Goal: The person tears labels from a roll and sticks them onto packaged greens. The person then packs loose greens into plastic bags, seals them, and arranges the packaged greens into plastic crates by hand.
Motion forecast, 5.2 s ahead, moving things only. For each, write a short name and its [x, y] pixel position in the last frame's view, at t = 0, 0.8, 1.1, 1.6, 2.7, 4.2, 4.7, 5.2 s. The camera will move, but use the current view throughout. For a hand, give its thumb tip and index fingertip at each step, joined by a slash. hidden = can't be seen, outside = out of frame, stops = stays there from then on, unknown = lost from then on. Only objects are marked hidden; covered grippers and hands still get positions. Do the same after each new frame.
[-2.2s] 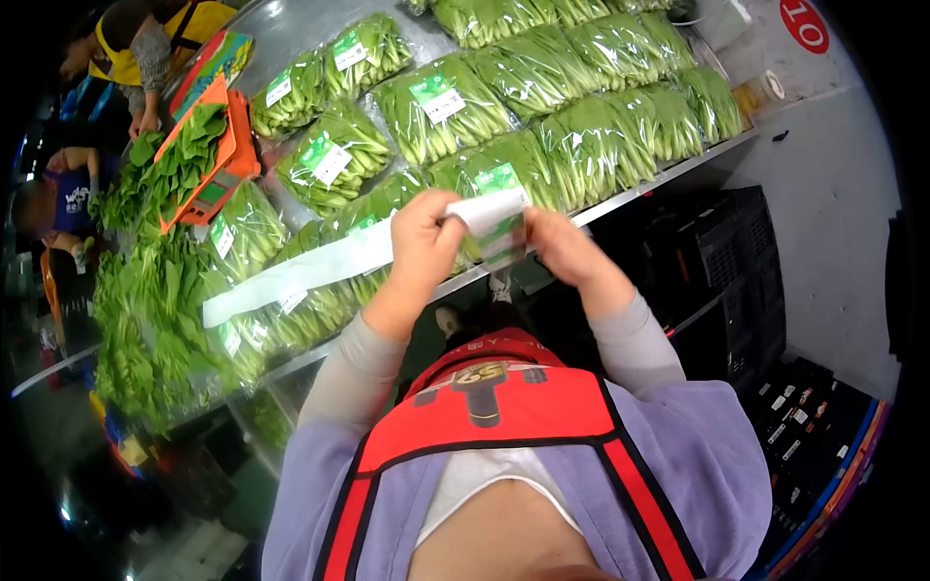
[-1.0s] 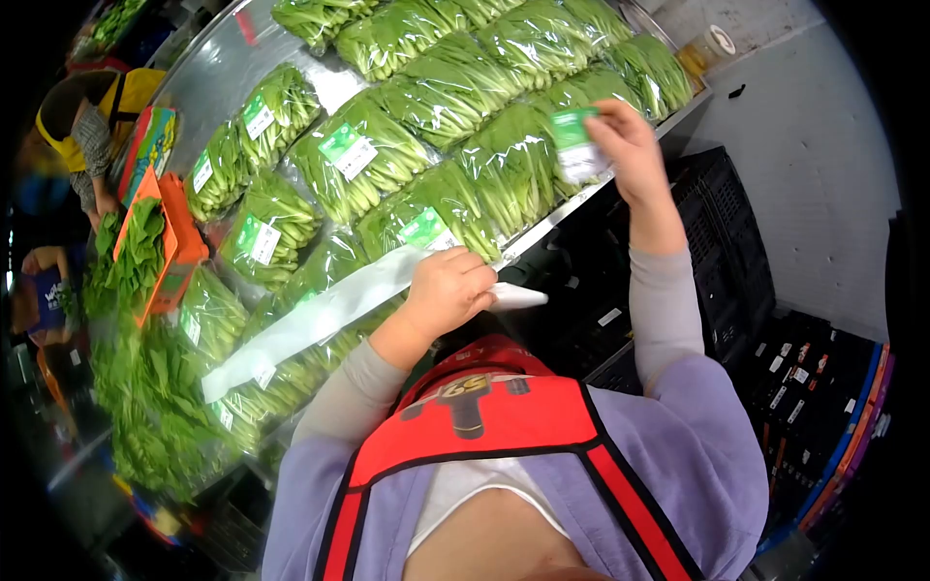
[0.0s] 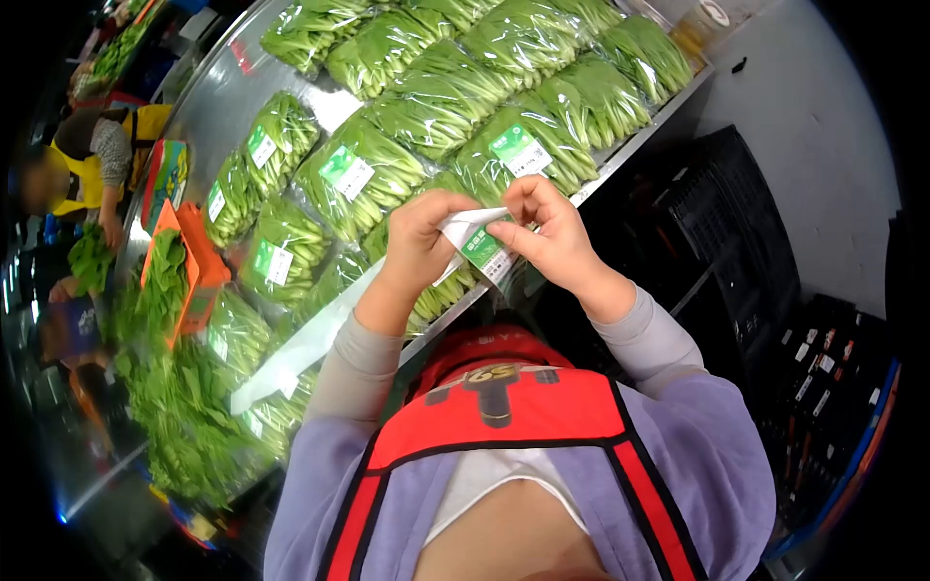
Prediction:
long white label backing strip: [371, 288] [304, 196] [325, 205] [340, 207] [237, 288] [334, 116] [325, 96] [344, 79]
green and white label: [487, 254] [417, 218] [433, 211] [439, 93] [436, 82] stops
green and white label: hidden [469, 253] [480, 246] [482, 251] [376, 212] [374, 45] stops
green and white label: hidden hidden hidden hidden [370, 277] [383, 156] [405, 128] [423, 100]
green and white label: hidden hidden hidden hidden hidden [402, 186] [435, 148] [459, 98]
green and white label: hidden hidden hidden hidden hidden [426, 221] [465, 179] [491, 112]
left hand: [471, 222]/[476, 208] [413, 193]/[411, 185] [426, 198]/[418, 191] [428, 195]/[420, 190] [292, 192]/[286, 180] [331, 125]/[324, 110] [381, 110]/[381, 91] [406, 81]/[398, 68]
right hand: [497, 227]/[496, 208] [439, 207]/[436, 188] [447, 192]/[441, 181] [430, 85]/[432, 74] [329, 187]/[330, 156] [369, 105]/[362, 110] [400, 99]/[398, 76] [414, 75]/[411, 62]

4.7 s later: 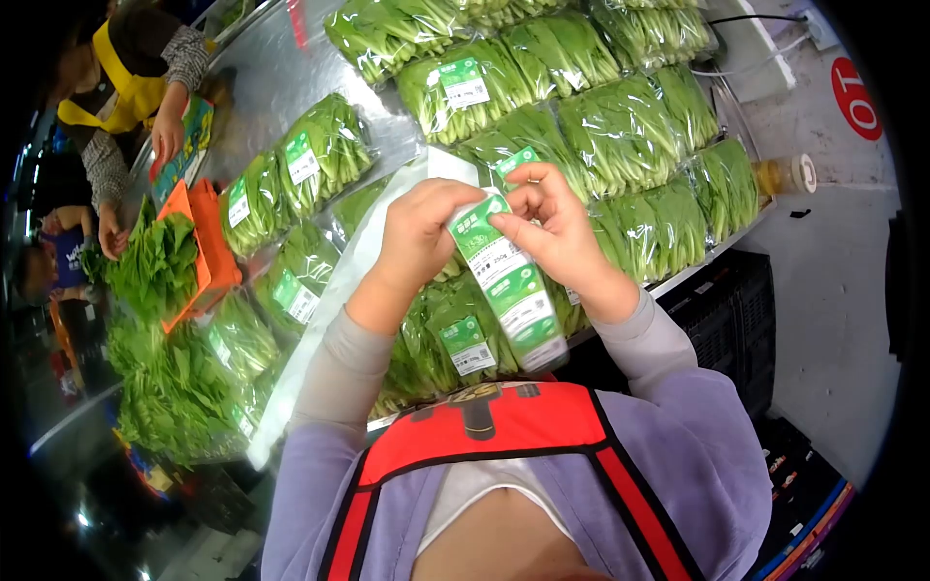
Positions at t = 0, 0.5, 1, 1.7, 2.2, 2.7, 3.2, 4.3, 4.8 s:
long white label backing strip: [407, 174] [437, 165] [444, 159] [443, 165] [441, 159] [475, 170] [493, 155] [490, 164] [533, 140]
green and white label: [487, 240] [517, 219] [514, 230] [555, 44] stops
green and white label: [520, 301] [560, 266] [548, 268] [552, 281] [542, 239] [574, 260] [616, 253] [624, 131] [624, 131]
green and white label: [539, 344] [591, 285] [572, 282] [571, 296] [575, 277] [602, 305] [640, 278] [629, 247] [657, 247]
green and white label: hidden hidden hidden hidden [585, 316] [602, 343] [631, 309] [627, 295] [653, 289]
green and white label: hidden hidden hidden hidden hidden hidden hidden [629, 329] [656, 316]
left hand: [469, 215]/[478, 199] [507, 191]/[506, 177] [502, 197]/[496, 189] [504, 208]/[515, 201] [505, 183]/[524, 156] [567, 231]/[587, 226] [593, 231]/[592, 217] [622, 231]/[630, 217] [638, 230]/[651, 223]
right hand: [496, 219]/[500, 179] [523, 200]/[522, 175] [536, 203]/[538, 196] [565, 34]/[566, 13] [542, 221]/[531, 217] [598, 245]/[600, 221] [664, 237]/[670, 230] [625, 247]/[619, 230] [653, 245]/[653, 226]

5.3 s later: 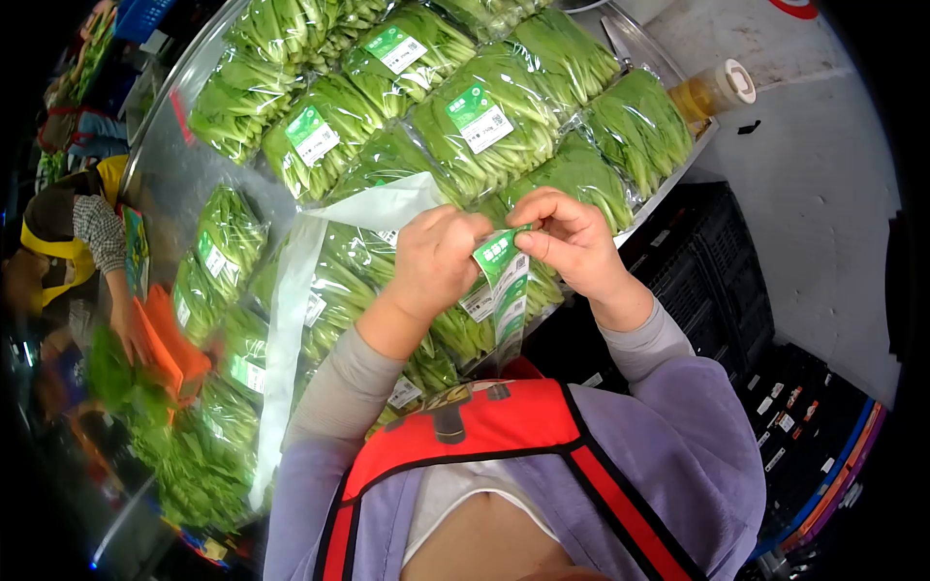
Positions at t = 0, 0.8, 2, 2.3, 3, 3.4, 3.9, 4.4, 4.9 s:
long white label backing strip: [327, 214] [327, 203] [323, 276] [332, 289] [360, 260] [371, 253] [372, 233] [407, 252] [416, 234]
green and white label: [501, 259] [560, 52] stops
green and white label: [510, 311] hidden [482, 393] [480, 408] [679, 352] [573, 207] stops
green and white label: hidden hidden [478, 418] [463, 437] [477, 411] [484, 398] [495, 351] [513, 371] [703, 287]
green and white label: hidden hidden hidden [448, 463] [455, 435] [458, 419] [486, 409] [503, 417] [571, 363]
left hand: [493, 238]/[484, 230] [490, 250]/[473, 241] [474, 369]/[484, 373] [475, 377]/[484, 378] [483, 360]/[475, 356] [486, 357]/[478, 353] [457, 291]/[450, 278] [521, 356]/[521, 348] [498, 329]/[499, 324]
right hand: [522, 241]/[520, 227] [555, 35]/[556, 17] [511, 376]/[513, 366] [538, 383]/[543, 360] [711, 330]/[715, 324] [572, 191]/[573, 178] [502, 338]/[494, 329] [534, 360]/[544, 341] [735, 273]/[731, 267]

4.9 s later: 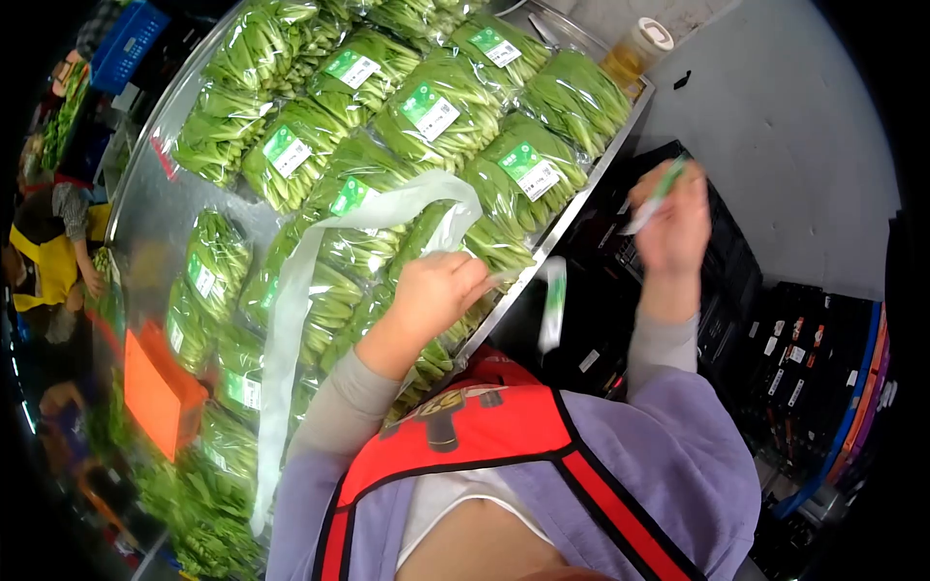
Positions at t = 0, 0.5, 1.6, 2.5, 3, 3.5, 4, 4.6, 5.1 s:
long white label backing strip: [385, 208] [392, 200] [264, 274] [245, 355] [269, 304] [307, 291] [312, 293] [319, 435] [324, 529]
green and white label: [655, 198] [617, 84] [584, 87] stops
green and white label: [552, 305] [538, 310] [321, 319] [275, 445] [255, 373] [255, 33] [276, 25] [291, 59] [280, 122]
clear bag of leafy greens: hidden hidden [253, 58] [253, 58] [253, 58] [253, 58] [278, 43] [284, 71] [286, 140]
left hand: [475, 286]/[474, 278] [473, 284]/[476, 275] [279, 331]/[250, 321] [251, 436]/[248, 436] [271, 381]/[258, 367] [326, 383]/[321, 377] [321, 377]/[317, 368] outside [289, 525]/[273, 524]
right hand: [679, 173]/[674, 169] [613, 68]/[609, 66] [339, 327]/[326, 319] [273, 435]/[260, 422] [253, 340]/[252, 338] [244, 25]/[248, 20] [274, 2]/outside [285, 45]/[295, 49] [301, 97]/[304, 98]

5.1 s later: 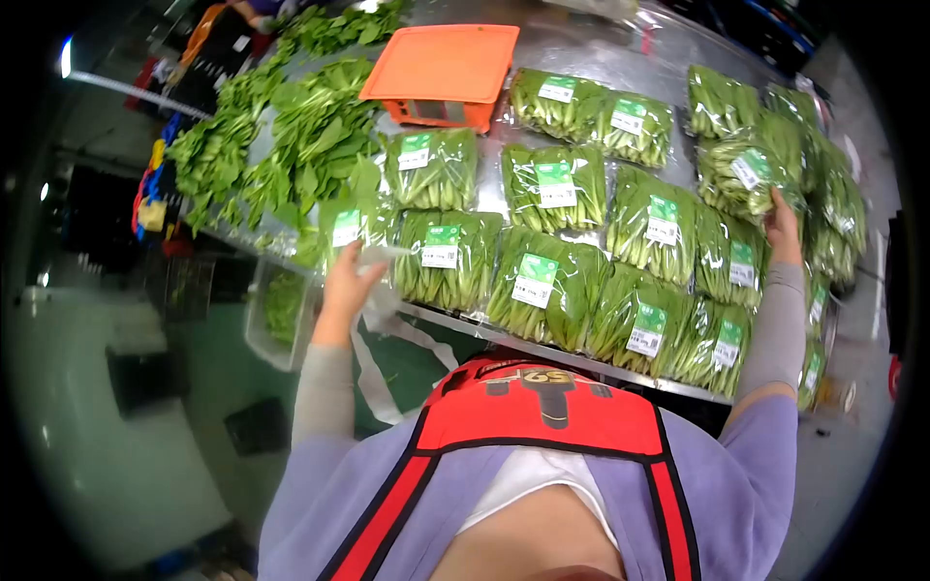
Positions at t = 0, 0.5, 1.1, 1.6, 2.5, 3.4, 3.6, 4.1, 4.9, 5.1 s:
long white label backing strip: [378, 312] [394, 353] [394, 353] [394, 353] [394, 353] [394, 353] hidden hidden hidden hidden
green and white label: [750, 168] [695, 204] [412, 166] [373, 169] [319, 225] hidden hidden hidden [570, 577] outside
clear bag of leafy greens: [741, 177] [708, 211] [423, 162] [385, 166] [348, 217] [329, 202] [458, 240] [607, 564] [577, 567] [577, 576]
clear bag of leafy greens: [432, 168] [432, 168] [407, 188] [382, 209] [368, 235] [383, 183] [560, 267] outside [603, 575] [598, 572]
clear bag of leafy greens: [356, 232] [356, 232] [356, 232] [356, 232] [340, 267] [423, 188] [594, 279] outside hidden hidden
left hand: [371, 269]/[355, 247] [355, 423]/[352, 421] [359, 170]/[350, 166] [343, 158]/[352, 163] [321, 192]/[321, 182] [299, 176]/[326, 169] [475, 186]/[509, 187] [664, 571]/[664, 562] [591, 573]/[595, 552] outside/[590, 567]
right hand: [773, 185]/[770, 186] [756, 213]/[758, 205] [453, 156]/[475, 154] [415, 145]/[412, 154] [376, 268]/[380, 263] [403, 240]/[414, 221] [554, 350]/[577, 313] outside outside outside

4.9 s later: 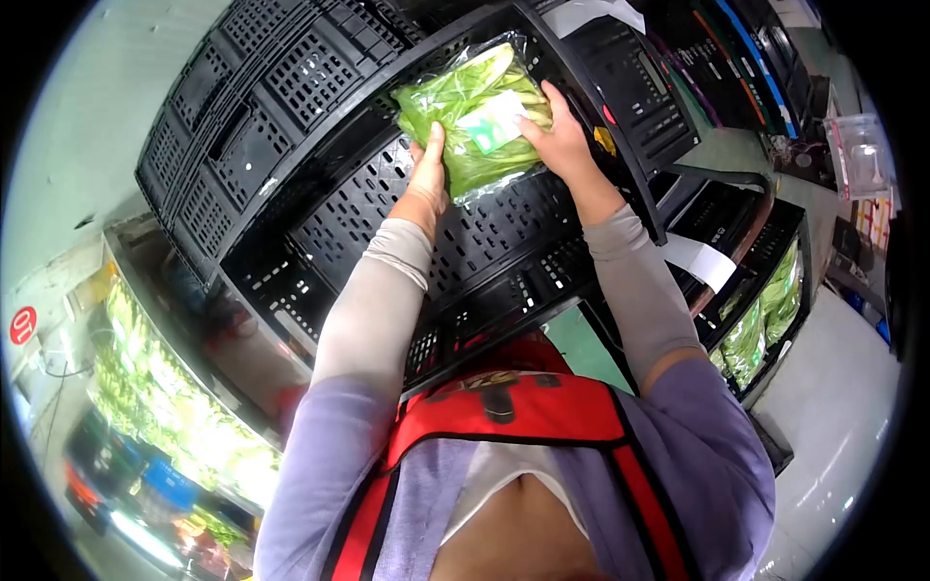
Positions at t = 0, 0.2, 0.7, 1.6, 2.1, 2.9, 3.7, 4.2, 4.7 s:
green and white label: [491, 123] [508, 113] [503, 102] [495, 121] [516, 106] [494, 132] [292, 388] [272, 475] [376, 555]
clear bag of leafy greens: [474, 119] [479, 107] [476, 116] [466, 126] [490, 111] [466, 137] [254, 369] [266, 478] [361, 554]
clear bag of leafy greens: [361, 243] [388, 208] [442, 146] [440, 162] [440, 162] [440, 162] [440, 162] [440, 162] hidden
left hand: [439, 123]/[429, 131] [457, 120]/[444, 115] [458, 214]/[438, 185] [244, 452]/[240, 435] [334, 372]/[330, 339] [435, 171]/[411, 141] [260, 425]/[219, 409] [286, 546]/[267, 519] [383, 566]/[378, 555]
right hand: [518, 119]/[547, 88] [524, 107]/[544, 76] [500, 83]/[500, 59] [447, 168]/[485, 143] [538, 117]/[550, 119] [537, 156]/[542, 141] [328, 373]/[306, 325] [291, 491]/[275, 466] [365, 532]/[355, 527]

